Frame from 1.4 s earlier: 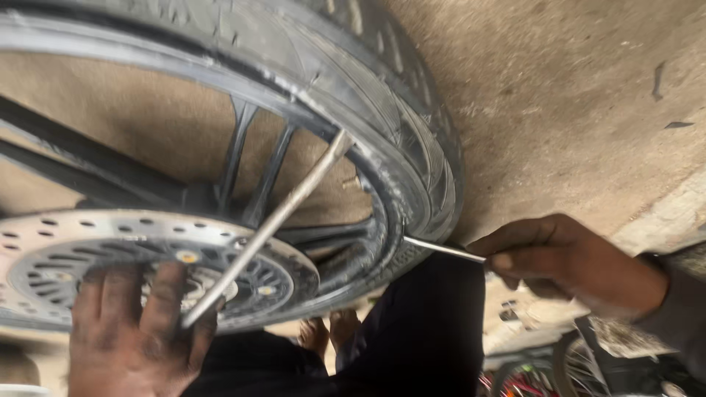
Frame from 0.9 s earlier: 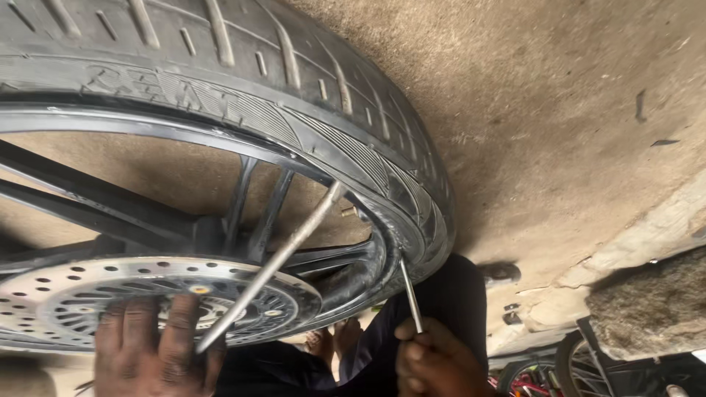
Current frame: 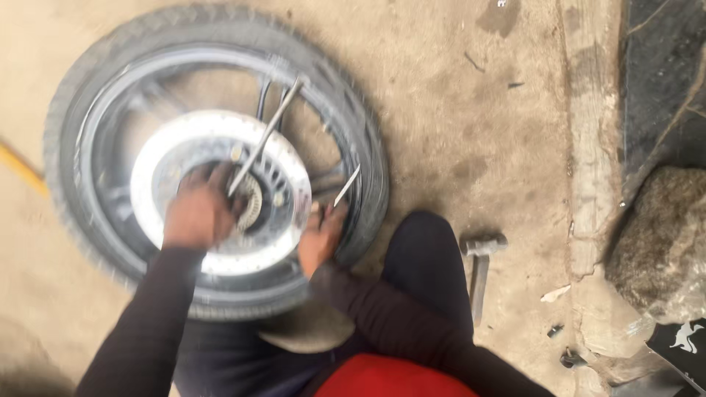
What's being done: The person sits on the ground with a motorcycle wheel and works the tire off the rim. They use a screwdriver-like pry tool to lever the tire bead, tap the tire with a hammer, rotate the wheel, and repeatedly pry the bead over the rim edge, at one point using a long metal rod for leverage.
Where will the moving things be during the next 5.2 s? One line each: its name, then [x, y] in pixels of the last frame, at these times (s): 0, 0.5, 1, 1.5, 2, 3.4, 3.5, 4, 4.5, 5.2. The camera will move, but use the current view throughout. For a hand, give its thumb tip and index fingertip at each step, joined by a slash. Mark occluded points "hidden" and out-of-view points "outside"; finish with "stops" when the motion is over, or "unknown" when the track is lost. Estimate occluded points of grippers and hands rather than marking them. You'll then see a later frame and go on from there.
motorcycle wheel with tire and brake disc: [218, 176] [226, 167] [231, 176] [229, 170] [232, 168] [241, 167] [241, 167] [234, 173] [230, 176] [225, 180]
long metal rod: [265, 137] [261, 107] [195, 111] [198, 105] [189, 104] [194, 97] [196, 96] [193, 103] [194, 107] [245, 115]
flat screwdriver pry tool: [341, 195] [329, 147] [314, 86] [279, 79] [317, 62] [317, 43] [295, 43] [330, 43] [376, 51] [418, 161]
left hand: [244, 195]/[228, 160] [254, 158]/[235, 122] [235, 164]/[212, 151] [236, 162]/[215, 153] [236, 158]/[217, 153] [244, 149]/[226, 146] [244, 148]/[226, 146] [241, 155]/[225, 152] [247, 164]/[223, 161] [239, 177]/[230, 163]
right hand: [314, 207]/[333, 196] [339, 161]/[345, 163] [315, 103]/[320, 84] [241, 78]/[265, 72] [336, 80]/[338, 63] [322, 60]/[334, 40] [300, 71]/[300, 59] [352, 59]/[335, 28] [385, 73]/[390, 62] [421, 186]/[422, 187]

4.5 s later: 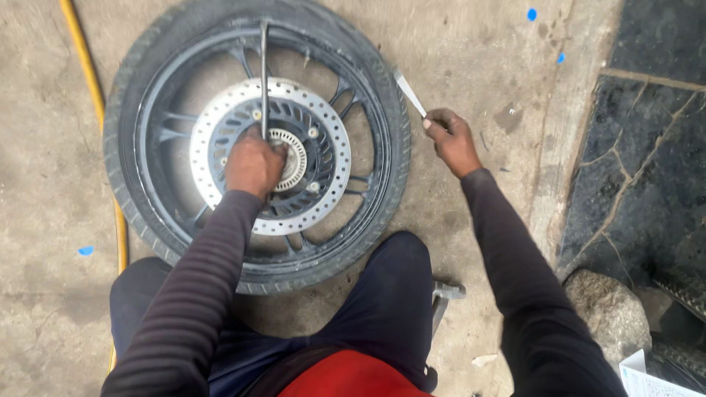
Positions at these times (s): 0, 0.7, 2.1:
motorcycle wheel with tire and brake disc: [263, 149] [258, 149] [232, 181]
long metal rod: [265, 79] [304, 105] [240, 184]
flat screwdriver pry tool: [419, 107] [418, 202] [410, 287]
left hand: [285, 144]/[260, 134] [273, 152]/[268, 137] [239, 234]/[220, 196]
right hand: [421, 124]/[424, 119] [415, 222]/[413, 226] [424, 291]/[418, 291]

